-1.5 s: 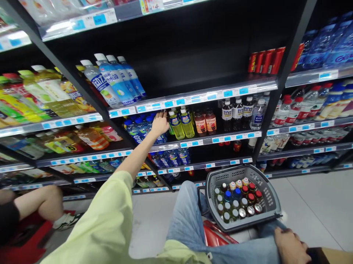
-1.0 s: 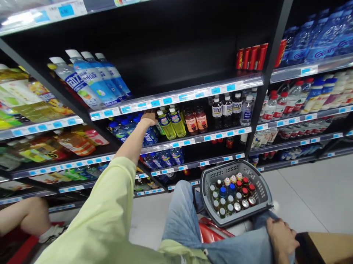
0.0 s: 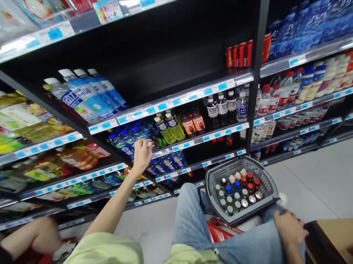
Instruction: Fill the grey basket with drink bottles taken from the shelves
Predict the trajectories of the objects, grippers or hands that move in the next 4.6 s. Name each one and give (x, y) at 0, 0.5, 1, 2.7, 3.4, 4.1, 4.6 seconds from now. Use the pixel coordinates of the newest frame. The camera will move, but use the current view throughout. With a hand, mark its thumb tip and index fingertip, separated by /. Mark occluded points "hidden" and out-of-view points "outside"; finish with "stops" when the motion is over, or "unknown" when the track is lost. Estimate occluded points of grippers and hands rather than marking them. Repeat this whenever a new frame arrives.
green-label tea bottle with white cap: (156, 144) (176, 155) (250, 248) (259, 263) outside outside outside
left hand: (152, 144)/(152, 141) (169, 152)/(167, 147) (246, 235)/(251, 228) (267, 247)/(264, 245) (268, 245)/(267, 242) (265, 245)/(268, 242) (264, 243)/(274, 236)
right hand: (279, 209)/(281, 214) (280, 209)/(285, 213) (283, 210)/(287, 213) (284, 207)/(288, 210) stops

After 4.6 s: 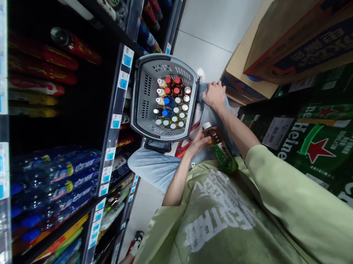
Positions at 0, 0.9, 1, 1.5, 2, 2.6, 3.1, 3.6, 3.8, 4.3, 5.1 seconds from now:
green-label tea bottle with white cap: (220, 149) (216, 146) (216, 146) (216, 146) (213, 146) (198, 145) (198, 147) (196, 149) (204, 149) (210, 149) (198, 153)
left hand: (211, 138)/(211, 121) (218, 131)/(217, 118) (218, 131)/(217, 118) (218, 130)/(216, 120) (213, 128)/(213, 119) (197, 128)/(198, 125) (198, 131)/(196, 126) (191, 133)/(190, 128) (194, 130)/(198, 128) (207, 132)/(209, 127) (203, 139)/(202, 135)

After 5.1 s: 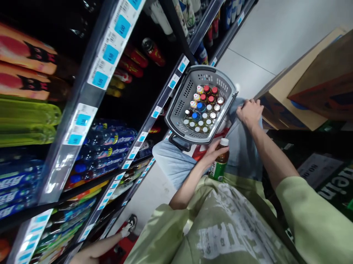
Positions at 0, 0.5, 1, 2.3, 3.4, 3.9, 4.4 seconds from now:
green-label tea bottle with white cap: (220, 161) (206, 156) (183, 112) (189, 106) stops
left hand: (230, 149)/(227, 145) (197, 140)/(191, 140) (175, 104)/(170, 108) (182, 101)/(179, 102) (186, 115)/(186, 109) (185, 114)/(184, 110) (188, 115)/(188, 109)

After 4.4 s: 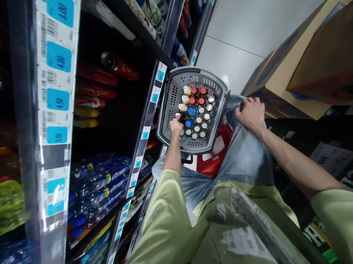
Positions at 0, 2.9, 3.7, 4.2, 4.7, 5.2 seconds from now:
blue sports drink bottle with blue cap: hidden hidden (88, 245) (255, 211) (265, 192) (256, 182)
right hand: (239, 107)/(240, 106) (234, 113)/(234, 111) (236, 110)/(238, 107) (237, 110)/(240, 106) stops

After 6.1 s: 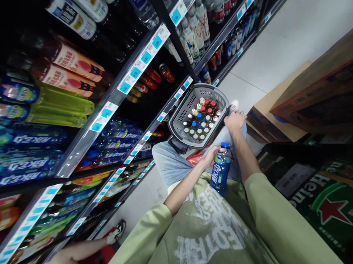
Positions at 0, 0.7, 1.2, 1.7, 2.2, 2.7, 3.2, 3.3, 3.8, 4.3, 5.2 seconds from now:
blue sports drink bottle with blue cap: (221, 169) (224, 168) (223, 168) (218, 169) (213, 170) (210, 169) (197, 127) (198, 120) (212, 108) (217, 106) (219, 109)
right hand: (229, 116)/(232, 114) (229, 115)/(232, 113) (229, 114)/(232, 113) (228, 114)/(232, 113) (229, 116)/(232, 114) (230, 116)/(233, 114) (230, 116)/(233, 115) (230, 116)/(232, 115) (234, 116)/(235, 116) (238, 115)/(237, 117) (234, 115)/(236, 117)

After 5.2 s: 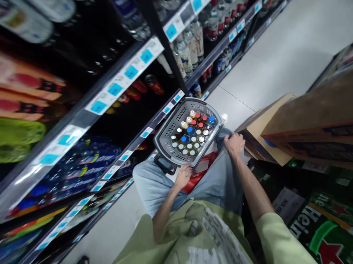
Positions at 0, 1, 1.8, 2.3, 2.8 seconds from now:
blue sports drink bottle with blue cap: hidden outside outside outside (103, 206)
left hand: (190, 168)/(193, 167) (74, 196)/(66, 187) unknown
right hand: (229, 136)/(230, 137) (225, 143)/(226, 143) (224, 142)/(224, 140) (224, 142)/(226, 144) (228, 139)/(231, 138)

